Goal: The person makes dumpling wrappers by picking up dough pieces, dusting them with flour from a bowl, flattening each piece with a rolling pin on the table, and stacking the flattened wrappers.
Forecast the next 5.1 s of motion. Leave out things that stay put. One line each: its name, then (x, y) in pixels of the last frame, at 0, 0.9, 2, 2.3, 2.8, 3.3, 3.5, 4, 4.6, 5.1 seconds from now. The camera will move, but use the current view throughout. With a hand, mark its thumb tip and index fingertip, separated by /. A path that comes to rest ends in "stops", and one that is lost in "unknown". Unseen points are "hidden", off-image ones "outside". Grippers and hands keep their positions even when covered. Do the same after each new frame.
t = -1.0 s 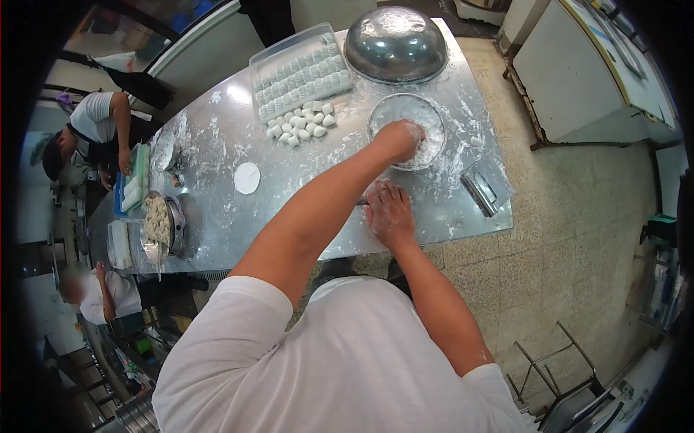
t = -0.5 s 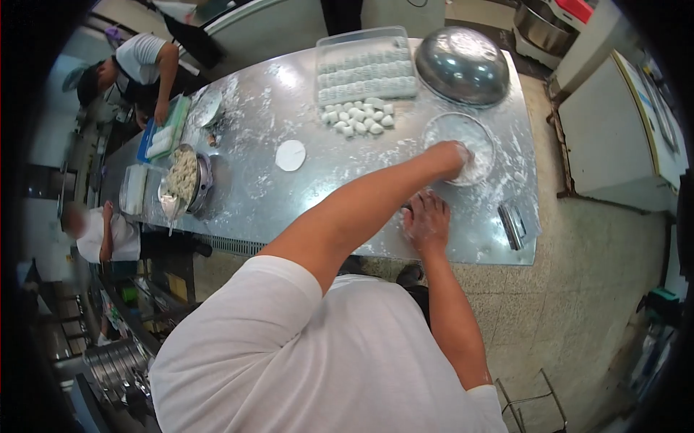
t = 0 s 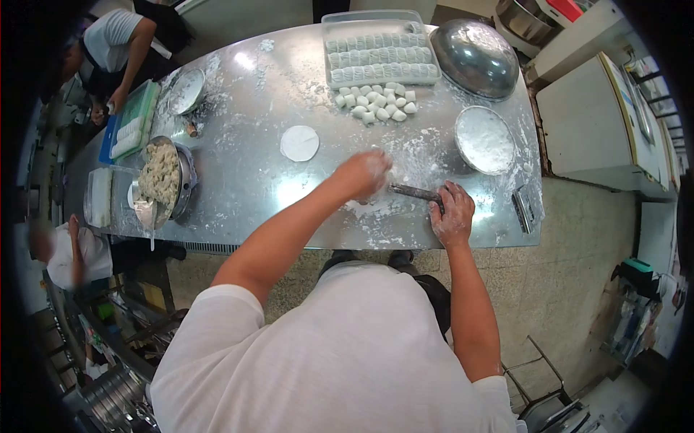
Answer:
dark rolling pin: (420, 194) (420, 201) (412, 188) (412, 208) (410, 208) (407, 202) (407, 182) (403, 182) (404, 213) (400, 215)
white dough piece: hidden (373, 181) (397, 195) (396, 198) (396, 196) (396, 190) (396, 183) (394, 185) (389, 187) (388, 189)
left hand: (382, 176)/(384, 166) (397, 146)/(398, 124) (395, 176)/(394, 166) (391, 196)/(389, 190) (387, 191)/(387, 187) (389, 188)/(390, 181) (391, 167)/(392, 162) (392, 172)/(392, 165) (381, 174)/(384, 165) (378, 174)/(381, 165)
right hand: (434, 200)/(441, 187) (426, 202)/(440, 190) (407, 159)/(425, 135) (408, 193)/(425, 167) (407, 191)/(425, 164) (407, 182)/(427, 158) (406, 156)/(427, 134) (402, 153)/(422, 133) (403, 198)/(418, 174) (403, 203)/(418, 179)

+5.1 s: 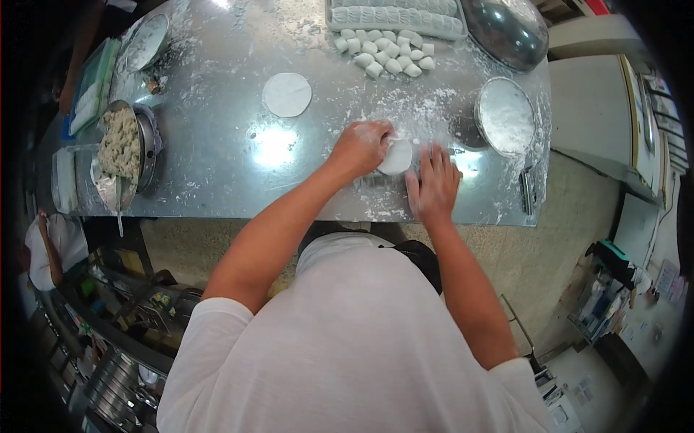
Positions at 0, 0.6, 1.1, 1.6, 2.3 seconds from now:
dark rolling pin: (404, 185) (398, 200) (394, 196) (391, 195) (387, 155)
white dough piece: (395, 157) (390, 165) (384, 165) (380, 166) (376, 162)
left hand: (384, 137)/(388, 126) (372, 157)/(374, 150) (364, 155)/(366, 149) (363, 155)/(368, 148) (370, 144)/(370, 137)
right hand: (409, 172)/(428, 147) (408, 182)/(424, 155) (405, 186)/(423, 160) (406, 186)/(420, 160) (395, 133)/(412, 105)

